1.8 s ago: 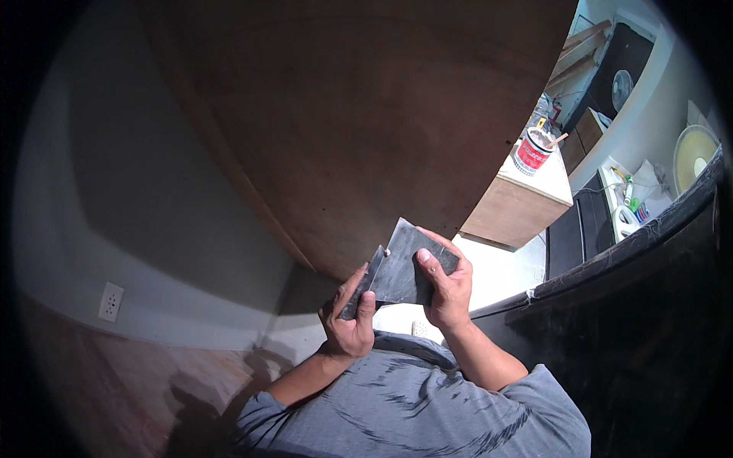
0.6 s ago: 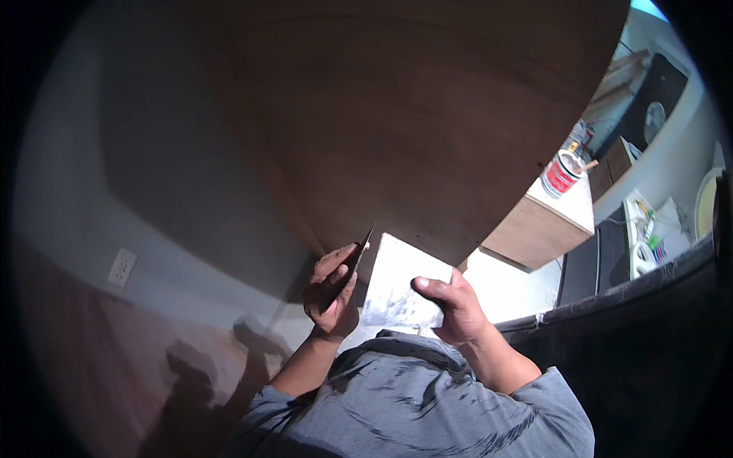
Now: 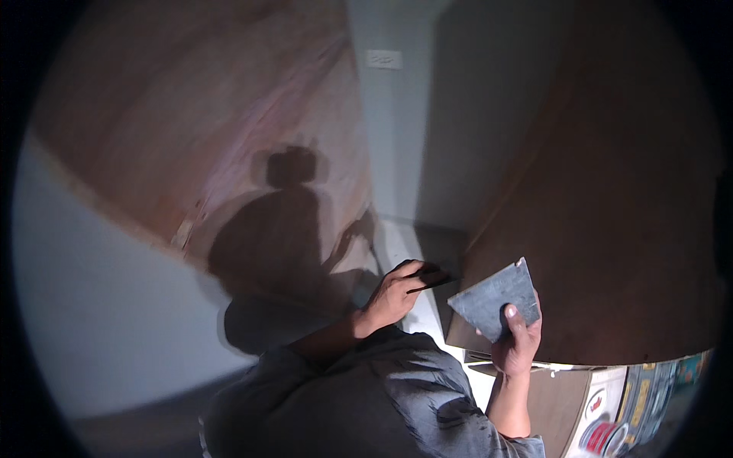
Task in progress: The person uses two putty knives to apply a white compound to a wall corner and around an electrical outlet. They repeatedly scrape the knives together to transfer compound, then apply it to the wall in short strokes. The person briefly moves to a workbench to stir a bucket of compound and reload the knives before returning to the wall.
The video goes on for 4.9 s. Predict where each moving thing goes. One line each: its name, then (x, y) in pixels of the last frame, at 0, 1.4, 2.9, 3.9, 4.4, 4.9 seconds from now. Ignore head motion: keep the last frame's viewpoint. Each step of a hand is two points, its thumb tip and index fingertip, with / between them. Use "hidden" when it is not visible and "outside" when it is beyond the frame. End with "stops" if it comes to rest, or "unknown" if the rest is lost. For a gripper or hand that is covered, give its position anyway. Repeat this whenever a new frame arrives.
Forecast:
rectangular metal putty knife: (428, 278) hidden (366, 272) (430, 327) (467, 367) (487, 355)
rectangular metal putty knife: (496, 300) (245, 238) (418, 265) (453, 347) (506, 338) (559, 435)
left hand: (419, 287)/(433, 276) (343, 290)/(345, 274) (360, 272)/(371, 266) (428, 312)/(438, 302) (473, 344)/(478, 349) (487, 343)/(490, 329)
right hand: (508, 306)/(509, 279) (255, 247)/(240, 220) (415, 273)/(418, 259) (450, 349)/(449, 324) (516, 339)/(497, 332) (565, 436)/(566, 420)

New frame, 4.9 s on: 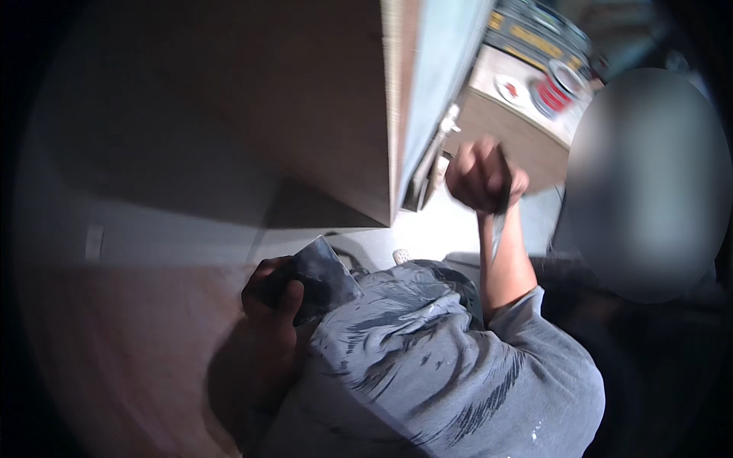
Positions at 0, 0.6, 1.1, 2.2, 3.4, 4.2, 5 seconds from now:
rectangular metal putty knife: (321, 278) (504, 205) (611, 96) (648, 104) (622, 61) (620, 62) (607, 48)
rectangular metal putty knife: (503, 204) (506, 301) (531, 267) (640, 150) (647, 71) (629, 93) (622, 52)
left hand: (295, 284)/(292, 261) (506, 211)/(505, 199) (618, 89)/(615, 91) (647, 95)/(648, 101) (621, 60)/(625, 68) (612, 47)/(622, 59) (609, 44)/(599, 41)
right hand: (511, 195)/(484, 186) (509, 302)/(508, 299) (524, 274)/(537, 252) (629, 153)/(642, 143) (643, 73)/(645, 64) (633, 80)/(619, 75) (624, 57)/(622, 52)

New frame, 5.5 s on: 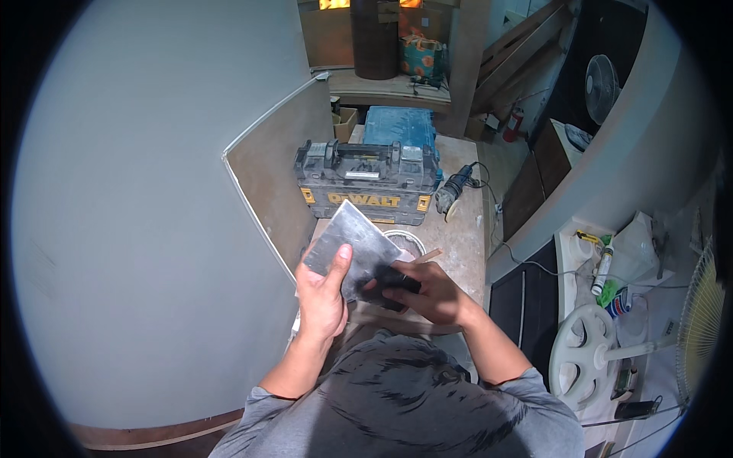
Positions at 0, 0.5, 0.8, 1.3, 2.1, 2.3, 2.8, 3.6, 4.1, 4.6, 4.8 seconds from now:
rectangular metal putty knife: (353, 248) (315, 247) (309, 245) (374, 255) (470, 242) (477, 251) (372, 295) (371, 312) (351, 297) (329, 287) (322, 289)
rectangular metal putty knife: (387, 286) (421, 237) (374, 255) (463, 216) (504, 274) (505, 265) (497, 305) (483, 344) (496, 301) (444, 291) (441, 281)
wooden stirring stick: (424, 259) (424, 259) (424, 259) (424, 259) (424, 259) (424, 259) (424, 259) (424, 259) (424, 259) (409, 260) (415, 247)
left hand: (342, 247)/(345, 237) (300, 242)/(310, 237) (301, 249)/(302, 227) (365, 243)/(379, 248) (471, 237)/(463, 224) (478, 246)/(468, 233) (364, 285)/(358, 284) (365, 299)/(355, 300) (344, 286)/(339, 288) (319, 278)/(324, 280) (314, 279)/(319, 280)
right hand: (393, 288)/(383, 263) (427, 246)/(421, 229) (390, 283)/(361, 258) (477, 214)/(461, 202) (504, 290)/(508, 270) (503, 284)/(506, 266) (498, 302)/(497, 300) (487, 341)/(484, 334) (490, 283)/(487, 278) (415, 258)/(415, 256) (415, 248)/(416, 246)

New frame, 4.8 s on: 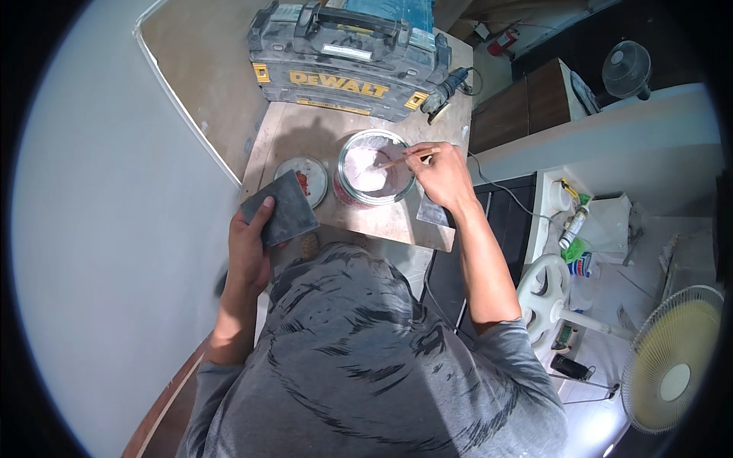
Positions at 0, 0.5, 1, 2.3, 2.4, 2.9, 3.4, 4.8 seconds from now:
rectangular metal putty knife: (281, 211) (279, 202) (317, 171) (363, 158) (363, 158) (367, 166) (291, 185) (271, 222)
rectangular metal putty knife: (434, 208) (411, 193) (489, 199) (519, 254) (526, 260) (538, 264) (422, 217) (313, 208)
wooden stirring stick: (408, 158) (378, 156) (433, 158) (455, 175) (460, 178) (494, 179) (395, 169) (405, 173)
left hand: (270, 197)/(275, 196) (270, 191)/(275, 192) (319, 166)/(319, 153) (351, 138)/(362, 142) (350, 138)/(362, 142) (341, 144)/(355, 147) (275, 171)/(291, 175) (255, 214)/(269, 216)
right hand: (409, 161)/(407, 157) (391, 147)/(393, 158) (482, 151)/(464, 155) (528, 205)/(507, 187) (536, 210)/(515, 191) (559, 204)/(536, 190) (413, 165)/(417, 164) (321, 215)/(320, 201)

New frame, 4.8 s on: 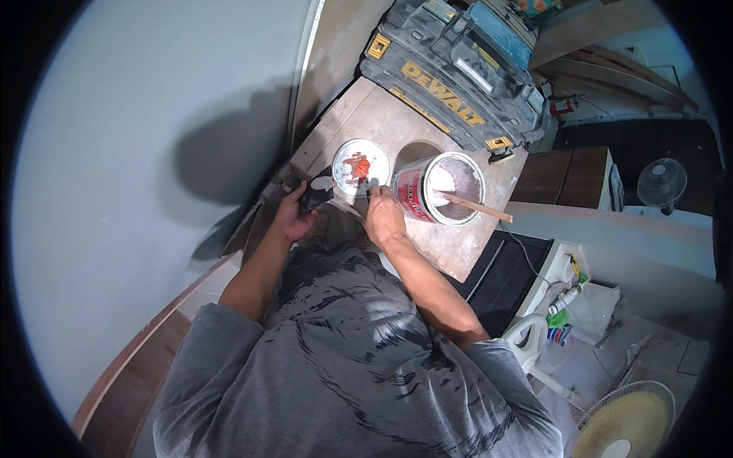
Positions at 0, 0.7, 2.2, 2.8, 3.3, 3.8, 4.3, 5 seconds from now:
rectangular metal putty knife: (316, 194) (319, 176) (320, 177) (328, 186) (314, 189) (338, 192) (333, 180) (307, 184)
rectangular metal putty knife: (365, 198) (368, 185) (361, 182) (365, 190) (360, 189) (386, 206) (377, 205) (360, 183)
left hand: (303, 180)/(316, 187) (304, 168)/(318, 170) (305, 167)/(317, 173) (314, 170)/(325, 180) (304, 172)/(316, 181) (328, 167)/(348, 179) (313, 157)/(328, 168) (291, 167)/(303, 174)
right hand: (371, 208)/(374, 194) (369, 194)/(376, 189) (366, 187)/(372, 184) (375, 205)/(357, 179) (381, 216)/(356, 193) (393, 196)/(378, 184) (383, 208)/(382, 200) (370, 192)/(373, 183)

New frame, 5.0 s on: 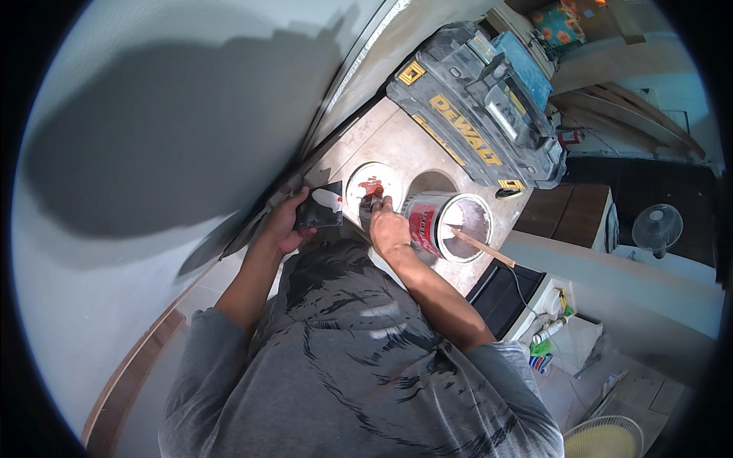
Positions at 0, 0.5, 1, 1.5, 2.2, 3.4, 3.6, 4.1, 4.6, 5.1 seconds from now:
rectangular metal putty knife: (321, 206) (318, 205) (360, 207) (412, 260) (501, 362) (265, 369) (282, 344) (276, 330) (277, 430) hidden
rectangular metal putty knife: (370, 206) (375, 211) (409, 220) (529, 240) (519, 335) (437, 354) (374, 370) (379, 243) (401, 275) (278, 270)
left hand: (306, 187)/(317, 195) (301, 185)/(314, 191) (337, 189)/(358, 188) (367, 261)/(394, 220) (485, 408)/(474, 346) (212, 391)/(244, 340) (226, 365)/(261, 319) (231, 335)/(257, 305) (213, 422)/(273, 419) unknown
right hand: (379, 217)/(382, 207) (385, 220)/(383, 206) (426, 231)/(408, 207) (534, 251)/(543, 221) (540, 338)/(540, 292) (432, 364)/(493, 334) (373, 367)/(396, 370) (424, 247)/(383, 207) (374, 254)/(352, 217) (274, 270)/(273, 259)

